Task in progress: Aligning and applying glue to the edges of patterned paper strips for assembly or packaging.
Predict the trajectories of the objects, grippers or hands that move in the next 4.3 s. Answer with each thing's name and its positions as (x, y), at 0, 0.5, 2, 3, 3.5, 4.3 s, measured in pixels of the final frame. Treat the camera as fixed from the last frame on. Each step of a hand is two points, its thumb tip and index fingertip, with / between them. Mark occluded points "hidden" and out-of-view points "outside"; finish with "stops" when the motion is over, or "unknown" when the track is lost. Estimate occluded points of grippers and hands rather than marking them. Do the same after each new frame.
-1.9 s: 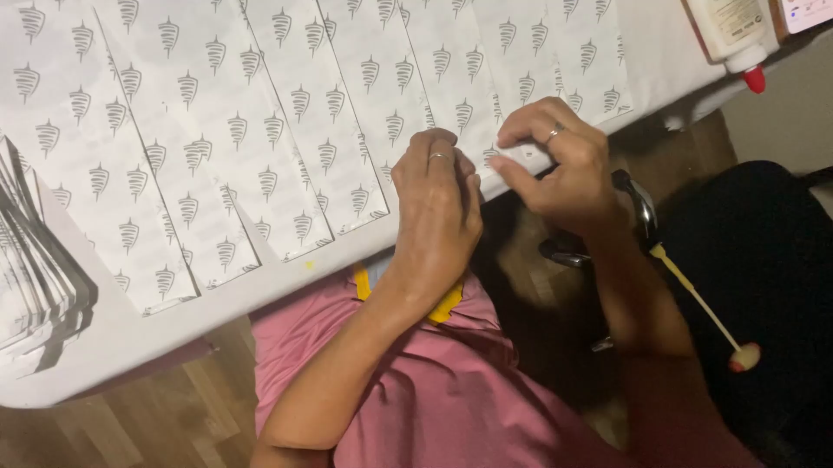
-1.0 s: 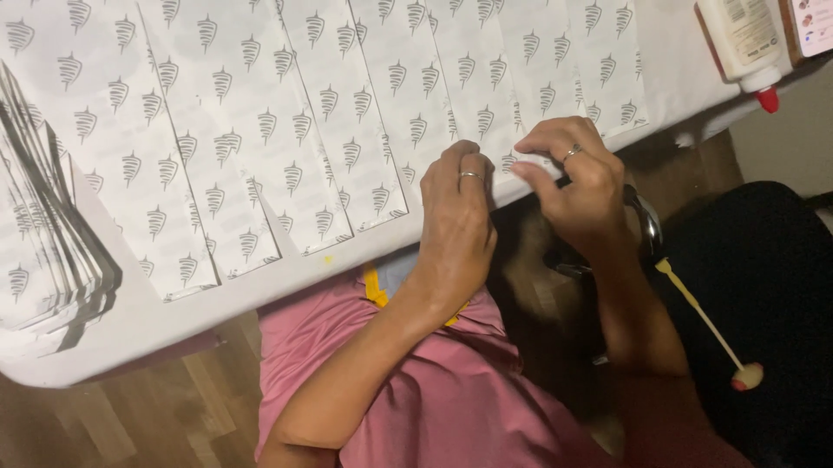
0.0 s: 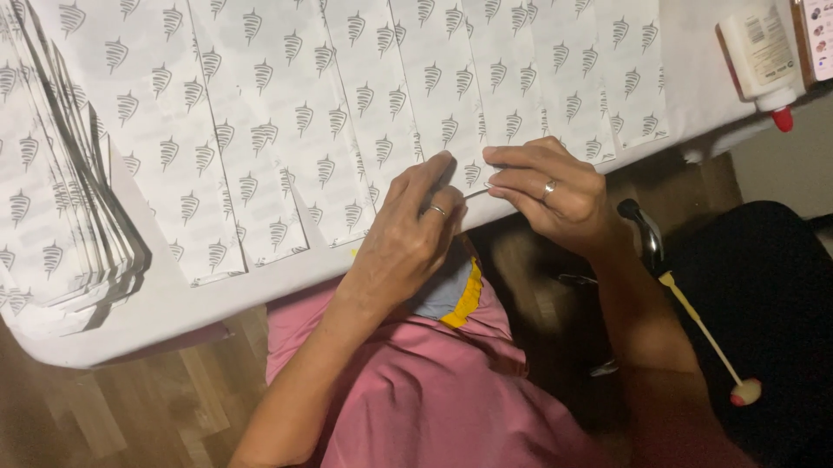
left hand: (463, 202)/(451, 199) (466, 215)/(458, 214) (453, 206)/(464, 198) (396, 216)/(385, 214) (406, 235)/(395, 231) (401, 227)/(386, 225)
right hand: (487, 188)/(486, 181) (494, 197)/(496, 202) (477, 189)/(486, 182) (425, 210)/(423, 201) (439, 219)/(440, 223) (412, 218)/(414, 213)

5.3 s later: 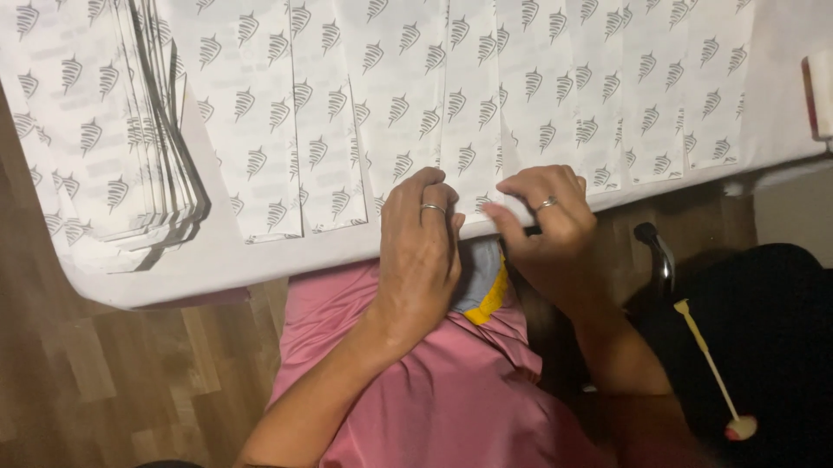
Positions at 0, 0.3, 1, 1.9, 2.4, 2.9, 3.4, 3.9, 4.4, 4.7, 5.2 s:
left hand: (460, 210)/(454, 203) (459, 227)/(455, 219) (404, 240)/(395, 225) (394, 224)/(387, 234) (383, 224)/(382, 222) (398, 220)/(389, 207) (357, 257)/(364, 234) (310, 226)/(304, 220) (316, 229)/(308, 225) (328, 255)/(320, 248) (319, 244)/(317, 254)
right hand: (486, 200)/(500, 193) (509, 195)/(503, 195) (434, 237)/(429, 227) (427, 220)/(437, 227) (406, 219)/(417, 220) (429, 216)/(429, 216) (439, 208)/(437, 208) (343, 220)/(345, 215) (350, 223)/(351, 218) (363, 243)/(365, 239) (357, 228)/(373, 238)

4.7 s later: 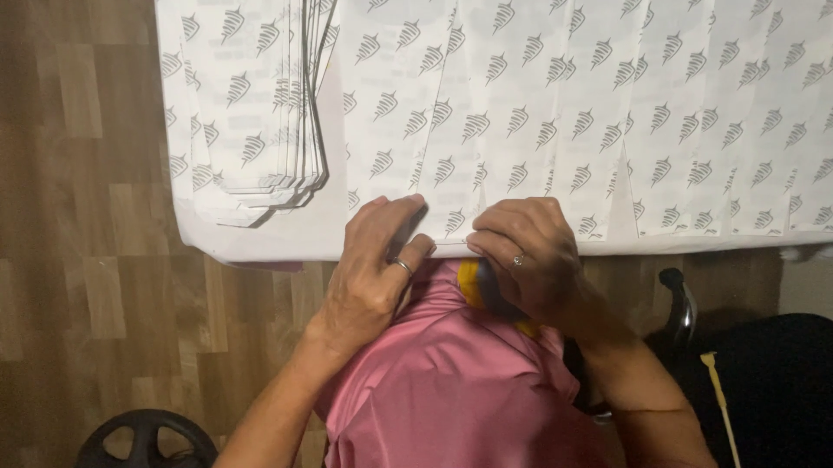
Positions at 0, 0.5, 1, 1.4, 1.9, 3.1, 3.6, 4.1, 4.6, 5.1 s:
left hand: (435, 249)/(427, 240) (429, 236)/(421, 245) (417, 236)/(414, 228) (432, 232)/(415, 220) (416, 251)/(404, 241) (359, 252)/(360, 241) (356, 243)/(354, 246) (357, 236)/(347, 235) (339, 226)/(345, 216) (353, 230)/(329, 219)
right hand: (472, 243)/(471, 239) (467, 227)/(478, 240) (465, 225)/(460, 228) (468, 225)/(466, 225) (473, 223)/(467, 222) (393, 246)/(398, 247) (391, 237)/(400, 248) (388, 235)/(396, 241) (392, 230)/(390, 230) (380, 237)/(388, 220)

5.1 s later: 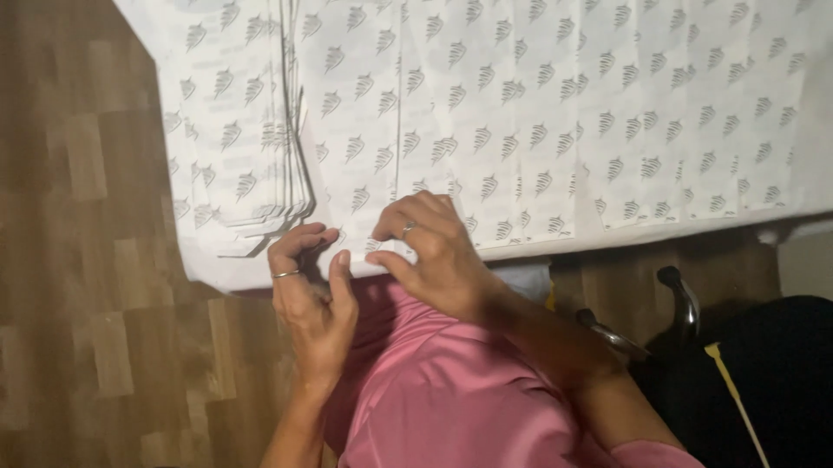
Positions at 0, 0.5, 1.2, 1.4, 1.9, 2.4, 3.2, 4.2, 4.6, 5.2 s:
batch of folded patterned paper strips: (553, 114) (553, 114) (563, 110) (541, 103) (535, 103) (536, 106) (627, 76) stops
left hand: (342, 249)/(320, 240) (369, 244)/(347, 226) (452, 222)/(420, 188) (497, 225)/(472, 188) (513, 149)/(456, 101) (529, 130)/(492, 96) (504, 265)/(510, 253) (514, 279)/(496, 268) (494, 279)/(482, 282) (505, 262)/(499, 267)
right hand: (368, 253)/(375, 237) (555, 166)/(579, 134) (693, 118)/(770, 74) (652, 129)/(701, 74) (587, 116)/(642, 39) (550, 141)/(602, 41) (516, 261)/(525, 252) (506, 287)/(512, 283) (508, 280)/(510, 276) (520, 296)/(525, 296)

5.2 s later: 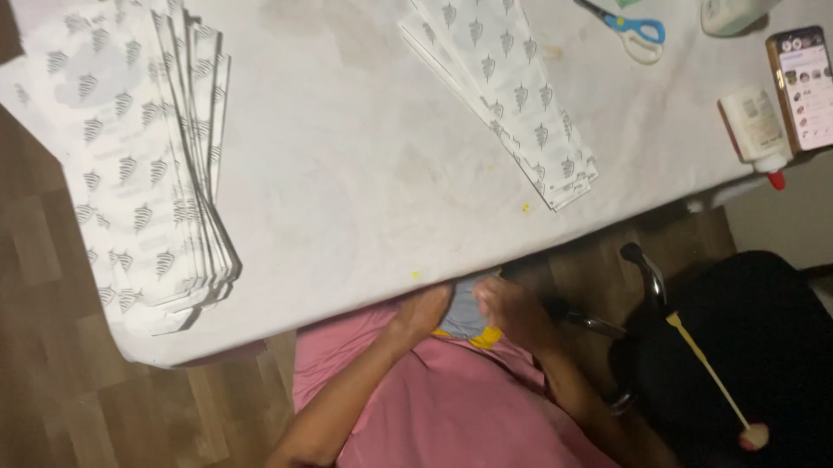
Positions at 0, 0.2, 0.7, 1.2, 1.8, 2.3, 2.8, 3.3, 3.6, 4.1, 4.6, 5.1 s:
batch of folded patterned paper strips: (508, 91) (508, 91) (488, 87) (413, 154) (453, 164) (460, 161) (458, 211) (415, 342) (412, 383) (422, 344) (430, 308) (435, 280)
left hand: (456, 273)/(452, 278) (503, 307)/(497, 311) (434, 218)/(418, 235) (337, 160)/(225, 60) (396, 185)/(363, 113) (398, 176)/(382, 136) (375, 218)/(336, 152) (533, 307)/(527, 331) (507, 330)/(519, 328) (483, 288)/(484, 291) (455, 258)/(454, 261) (467, 284)/(442, 253)
right hand: (477, 303)/(482, 302) (544, 219)/(557, 202) (506, 159)/(547, 85) (505, 145)/(496, 138) (530, 180)/(572, 119) (548, 175)/(557, 142) (576, 203)/(620, 173) (553, 305)/(585, 271) (526, 324)/(554, 284) (482, 302)/(483, 309) (485, 269)/(489, 273) (487, 238)/(490, 205)

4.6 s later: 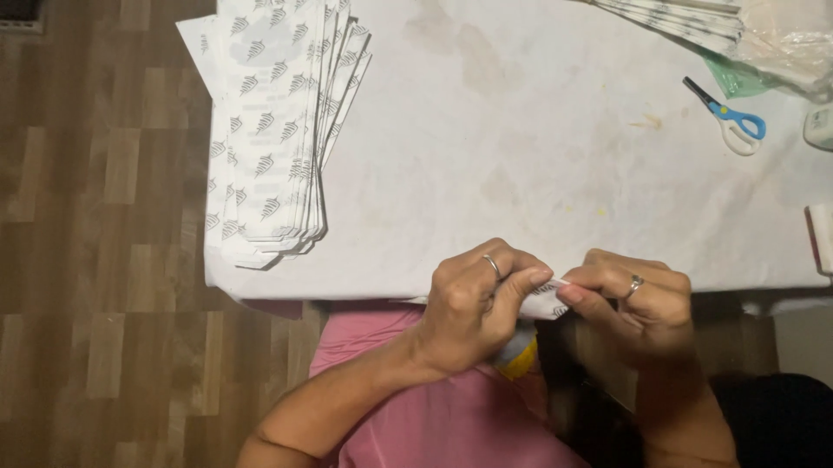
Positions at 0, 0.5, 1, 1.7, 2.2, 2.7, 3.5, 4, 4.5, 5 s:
batch of folded patterned paper strips: (514, 303) (517, 285) (583, 66) outside hidden hidden hidden hidden hidden hidden
small stack of patterned paper strips: hidden hidden hidden hidden (264, 96) (427, 147) (444, 147) stops
single patterned paper strip: hidden hidden hidden hidden hidden (442, 149) (464, 150) (464, 150) (464, 152) (551, 156)
left hand: (540, 269)/(536, 272) (533, 301)/(514, 268) (298, 230)/(305, 244) (313, 195)/(260, 164) (304, 183)/(305, 184) (511, 264)/(496, 251) (470, 256)/(458, 227) stops
right hand: (562, 288)/(562, 294) (565, 264)/(577, 234) (742, 26)/(721, 15) outside (501, 144)/(500, 127) (504, 231)/(502, 222) (502, 244)/(517, 225) (497, 241)/(516, 227) (491, 233)/(511, 225) (571, 239)/(590, 238)

